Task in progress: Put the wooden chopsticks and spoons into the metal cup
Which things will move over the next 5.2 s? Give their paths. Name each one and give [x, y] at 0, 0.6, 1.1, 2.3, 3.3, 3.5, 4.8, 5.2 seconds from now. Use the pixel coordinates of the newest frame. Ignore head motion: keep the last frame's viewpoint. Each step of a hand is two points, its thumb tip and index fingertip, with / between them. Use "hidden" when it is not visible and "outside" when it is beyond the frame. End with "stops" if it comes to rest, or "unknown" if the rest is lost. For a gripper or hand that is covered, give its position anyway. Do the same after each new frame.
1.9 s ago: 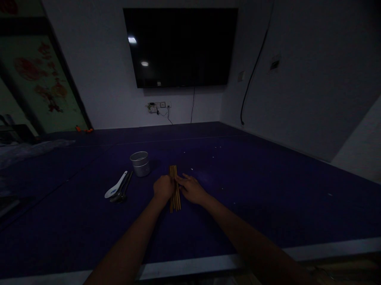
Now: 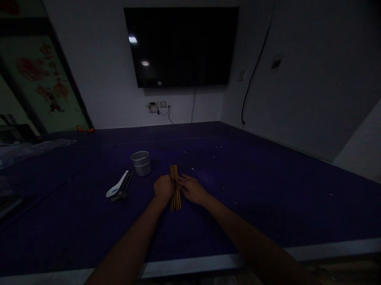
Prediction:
white ceramic soup spoon: [117, 186] [117, 186] [117, 186] [111, 174] [184, 175] [186, 176] [184, 181] [184, 180]
left hand: [172, 179]/[170, 183] [173, 178]/[171, 182] [173, 177]/[171, 181] [116, 168]/[117, 167] [161, 163]/[159, 163] [138, 161]/[137, 164] [129, 176]/[118, 179] [130, 176]/[118, 180]
right hand: [180, 188]/[172, 181] [177, 189]/[173, 180] [177, 189]/[172, 181] [183, 175]/[179, 171] [188, 175]/[184, 177] [190, 176]/[187, 178] [188, 182]/[188, 185] [187, 181]/[188, 185]

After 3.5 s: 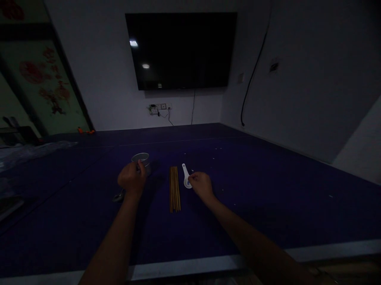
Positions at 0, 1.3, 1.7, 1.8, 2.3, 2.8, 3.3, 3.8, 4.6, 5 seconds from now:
metal spoon: [117, 197] [117, 197] [117, 197] [117, 197] [124, 188] [145, 162] [182, 175] [181, 176] [191, 176] [190, 176]
left hand: [139, 163]/[138, 166] [130, 177]/[120, 180] stops
right hand: [191, 177]/[188, 179] [188, 183]/[188, 186] [188, 183]/[189, 186] [188, 182]/[189, 186] [190, 179]/[190, 182] [189, 176]/[187, 177] [183, 173]/[181, 180] [180, 176]/[179, 179] [194, 178]/[190, 178] [193, 181]/[188, 178]

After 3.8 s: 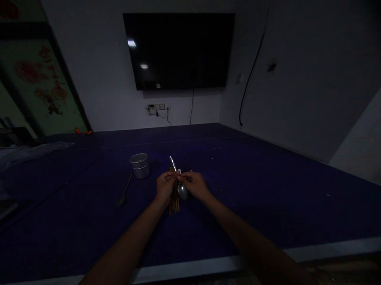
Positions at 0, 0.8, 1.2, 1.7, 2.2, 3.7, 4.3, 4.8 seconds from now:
bundle of wooden chopsticks: [174, 194] [174, 194] [174, 189] [174, 188] [169, 188] stops
metal spoon: [178, 177] [189, 176] [188, 176] [188, 181] stops
left hand: [180, 172]/[177, 177] [182, 188]/[180, 181] [181, 187]/[182, 180] [180, 187]/[182, 180] [175, 187]/[177, 183] [175, 185]/[176, 177] [171, 175]/[169, 178] [129, 183]/[119, 185]
right hand: [178, 177]/[177, 179] [192, 178]/[189, 178] [191, 181]/[186, 179] [191, 183]/[185, 181] [190, 183]/[185, 185] [190, 186]/[183, 188] [189, 185]/[183, 185] [189, 180]/[185, 181]

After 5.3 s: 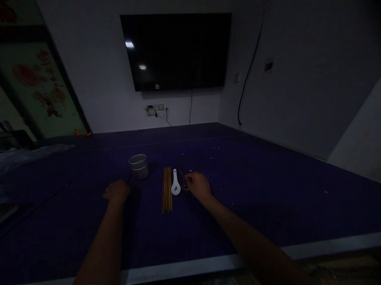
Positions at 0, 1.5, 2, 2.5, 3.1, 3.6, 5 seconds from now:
long metal spoon: [127, 181] [195, 165] [189, 163] [191, 174] [191, 179] stops
left hand: [124, 186]/[120, 187] [183, 182]/[179, 188] [181, 180]/[178, 187] [175, 176]/[173, 183] [175, 175]/[173, 184] [175, 176]/[173, 184] [177, 181]/[175, 183]
right hand: [188, 178]/[184, 180] [198, 161]/[193, 167] [185, 170]/[182, 164] [192, 178]/[189, 179] [192, 182]/[189, 181] [192, 181]/[189, 180] [191, 180]/[189, 178]

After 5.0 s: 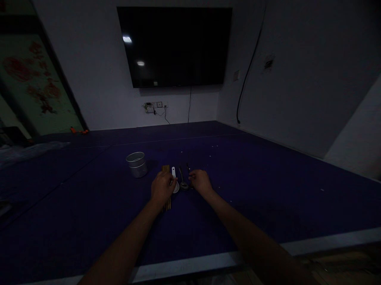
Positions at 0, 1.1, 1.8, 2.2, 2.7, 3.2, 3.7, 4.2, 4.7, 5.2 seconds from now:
metal cup: [137, 165] [139, 162] [193, 160] [208, 160] [205, 162] stops
left hand: [175, 179]/[173, 181] [147, 167]/[123, 161] [182, 179]/[173, 158] [159, 172]/[160, 171] [160, 175]/[161, 175] [160, 176]/[162, 176] [161, 177]/[161, 176] stops
right hand: [190, 178]/[188, 176] [192, 169]/[189, 169] [181, 169]/[193, 155] [197, 162]/[211, 158] [195, 165]/[208, 160] [195, 166]/[209, 159] [199, 158]/[225, 146] unknown

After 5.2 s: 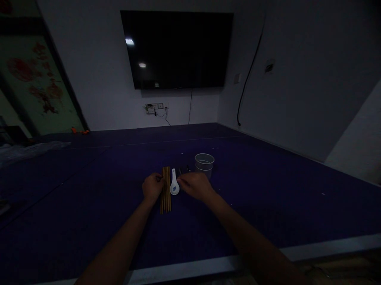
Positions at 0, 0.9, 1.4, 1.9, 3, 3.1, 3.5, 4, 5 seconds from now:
pair of wooden chopsticks: hidden [162, 190] [161, 190] [160, 189] [157, 189] [157, 189] [156, 190] [156, 190] [163, 181]
left hand: [163, 179]/[161, 177] [163, 180]/[162, 177] [163, 179]/[162, 177] [161, 179]/[160, 177] [159, 180]/[158, 179] [160, 180]/[156, 179] [159, 181]/[154, 182] [156, 181]/[154, 182] [165, 168]/[165, 177]

